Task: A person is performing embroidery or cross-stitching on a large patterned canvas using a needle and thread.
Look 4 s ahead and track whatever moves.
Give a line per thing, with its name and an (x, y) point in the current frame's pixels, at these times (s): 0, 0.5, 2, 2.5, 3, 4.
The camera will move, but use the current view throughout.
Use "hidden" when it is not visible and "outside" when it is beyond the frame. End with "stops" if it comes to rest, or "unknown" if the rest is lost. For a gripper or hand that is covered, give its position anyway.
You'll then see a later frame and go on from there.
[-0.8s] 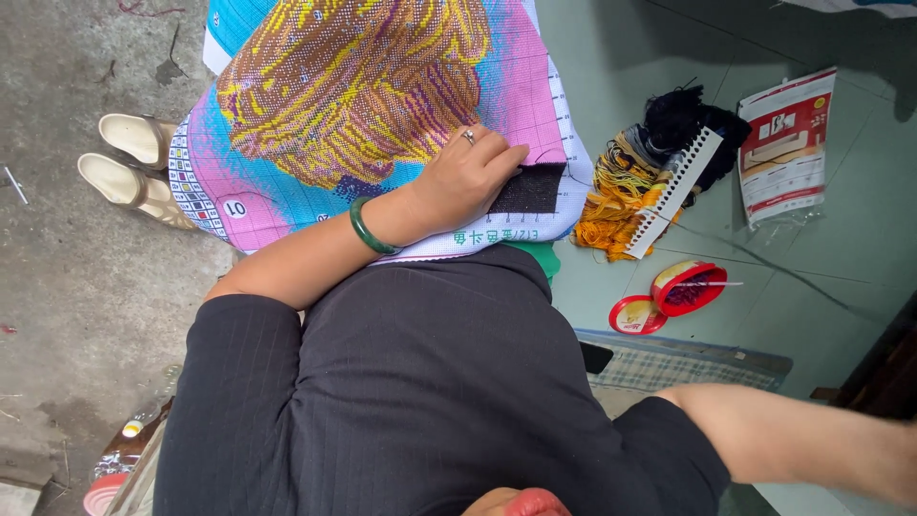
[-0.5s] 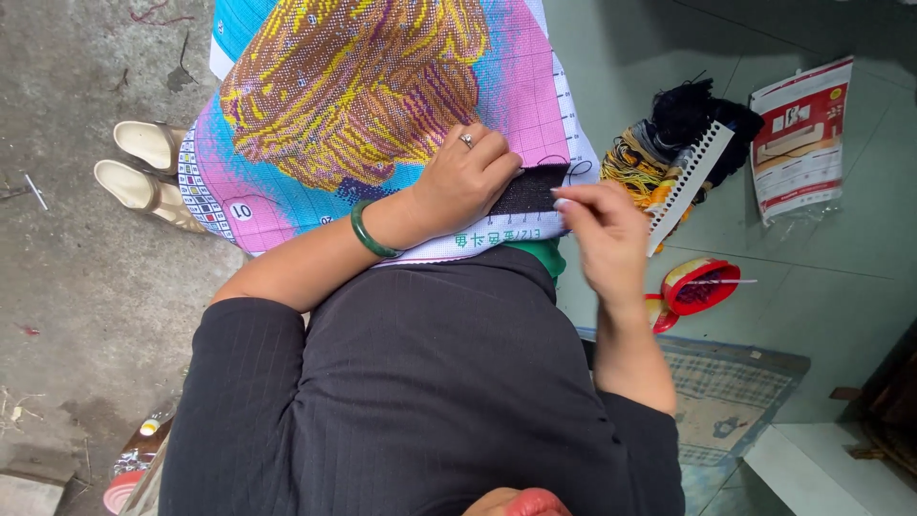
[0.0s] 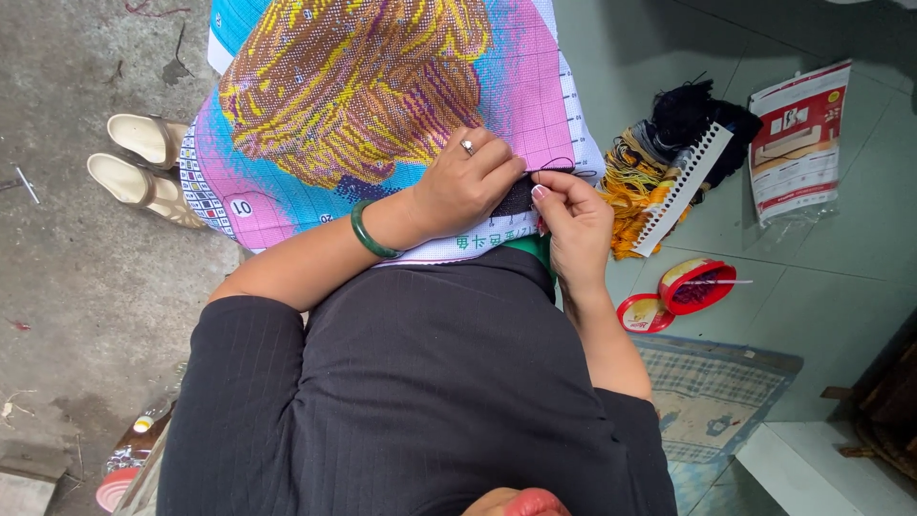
needle with black thread: (536, 172) (532, 175) hidden (814, 244) (534, 171) (532, 175)

